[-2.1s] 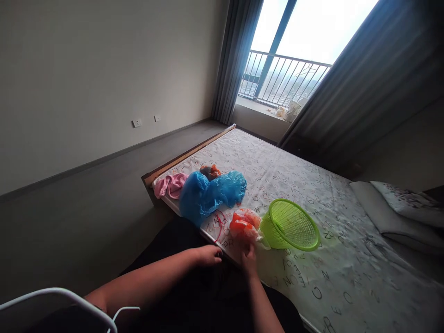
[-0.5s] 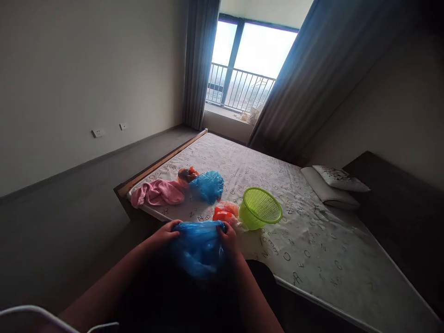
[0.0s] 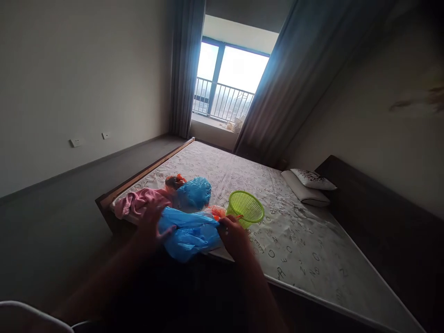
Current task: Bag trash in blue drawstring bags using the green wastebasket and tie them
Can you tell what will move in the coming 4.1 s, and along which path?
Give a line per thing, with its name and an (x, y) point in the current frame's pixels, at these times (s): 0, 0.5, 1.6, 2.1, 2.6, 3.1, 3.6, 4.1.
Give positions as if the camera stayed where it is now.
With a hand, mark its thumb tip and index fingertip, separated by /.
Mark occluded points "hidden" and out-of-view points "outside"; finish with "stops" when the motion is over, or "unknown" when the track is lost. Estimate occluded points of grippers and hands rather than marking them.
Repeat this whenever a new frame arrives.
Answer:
blue drawstring trash bag: (189, 232) (211, 236) (242, 207) (266, 202) (272, 215) (254, 208) (250, 229) (226, 249)
green mesh wastebasket: (245, 209) (245, 209) (245, 209) (245, 209) (245, 209) (245, 209) (233, 231) (213, 251)
left hand: (174, 226)/(171, 206) (177, 211)/(178, 202) (216, 196)/(216, 197) (258, 198)/(257, 198) unknown
right hand: (219, 226)/(215, 225) (237, 223)/(235, 218) (269, 201)/(267, 196) unknown

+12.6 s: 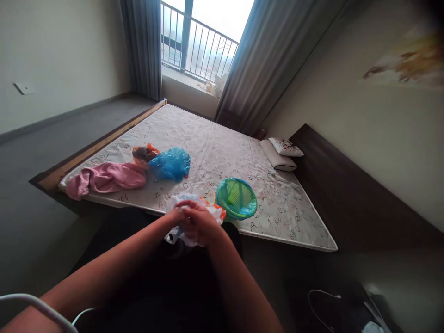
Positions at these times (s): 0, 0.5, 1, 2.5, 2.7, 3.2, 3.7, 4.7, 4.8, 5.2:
white and orange plastic bag: (195, 216) (196, 222) (196, 228) (194, 236) (190, 228) (191, 228) (194, 238) (189, 255) (190, 250) (189, 248)
small crumpled blue plastic: hidden hidden hidden (214, 242) (204, 245) (207, 229) (201, 244) (214, 253) (215, 253) (204, 244)
right hand: (181, 210)/(178, 206) (195, 256)/(177, 238) (216, 235)/(217, 226) (216, 225)/(217, 230) (209, 239)/(209, 227) (186, 254)/(185, 245) (204, 246)/(196, 228) (222, 214)/(225, 214) (221, 214)/(224, 214) (227, 210)/(226, 207)

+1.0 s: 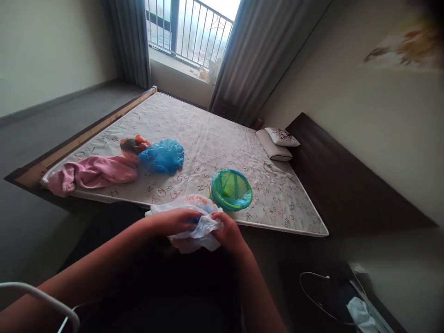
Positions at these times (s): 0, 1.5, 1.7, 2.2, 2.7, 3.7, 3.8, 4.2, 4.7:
white and orange plastic bag: (189, 222) (186, 230) (182, 223) (183, 223) (184, 233) (180, 250) (181, 245) (181, 243) (189, 239)
small crumpled blue plastic: hidden (206, 236) (195, 240) (199, 223) (188, 240) (204, 248) (205, 249) (195, 238) (203, 250)
left hand: (196, 226)/(204, 221) (186, 231)/(195, 223) (181, 238)/(189, 226) unknown
right hand: (209, 228)/(210, 220) (207, 220)/(209, 224) (200, 234)/(200, 222) (177, 249)/(176, 240) (192, 243)/(184, 224) (212, 208)/(216, 208) (211, 208)/(216, 208) (219, 203)/(218, 200) (222, 205)/(221, 208)

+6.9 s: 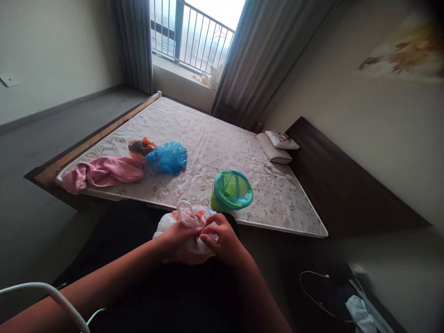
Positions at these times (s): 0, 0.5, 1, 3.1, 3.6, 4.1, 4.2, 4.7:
blue drawstring trash bag: (233, 189) (233, 189) (233, 189) (233, 189) (233, 189) (233, 189) (224, 188) (205, 193)
green mesh wastebasket: (231, 191) (231, 191) (231, 191) (231, 191) (231, 191) (231, 191) (223, 189) (202, 196)
white and orange plastic bag: (187, 233) (191, 237) (187, 235) hidden hidden (228, 193) (229, 192) (210, 200)
red drawstring: hidden hidden hidden (175, 223) (173, 221) (173, 220) (173, 220) (171, 210)
left hand: (205, 228)/(204, 222) (198, 235)/(200, 234) (188, 229)/(189, 229) (177, 218)/(176, 220) (175, 216)/(174, 219) (177, 215)/(175, 218) (177, 215)/(175, 218) (175, 209)/(172, 208)
right hand: (200, 236)/(200, 237) (203, 222)/(196, 221) (192, 226)/(185, 225) unknown

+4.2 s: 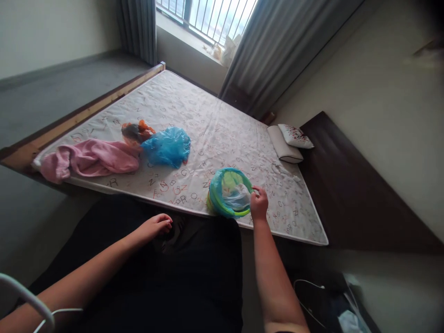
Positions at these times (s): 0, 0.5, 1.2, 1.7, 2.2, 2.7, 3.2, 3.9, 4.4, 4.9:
blue drawstring trash bag: (230, 192) (208, 196) (193, 201) (156, 209) (162, 210) (188, 221) (185, 219) (190, 218) (192, 218) (195, 217)
green mesh wastebasket: (230, 193) (205, 198) (193, 201) (156, 209) (174, 205) (187, 220) (185, 219) (189, 218) (192, 218) (194, 217)
white and orange plastic bag: (236, 197) (213, 203) (193, 205) (163, 206) (162, 209) (188, 226) (184, 226) (188, 224) stops
red drawstring: (169, 227) (167, 216) (164, 201) (167, 203) (169, 204) (172, 206) (164, 207) (155, 208) hidden hidden
left hand: (174, 222)/(172, 222) (172, 215)/(169, 210) (167, 219)/(167, 210) (173, 226)/(172, 213) unknown
right hand: (249, 193)/(250, 188) (224, 207)/(229, 201) (215, 213)/(219, 208) (180, 229)/(187, 219) (178, 236)/(178, 231) (219, 210)/(218, 207) (213, 214)/(215, 209) (215, 218)/(217, 215) (230, 214)/(231, 216) (228, 211)/(228, 213)

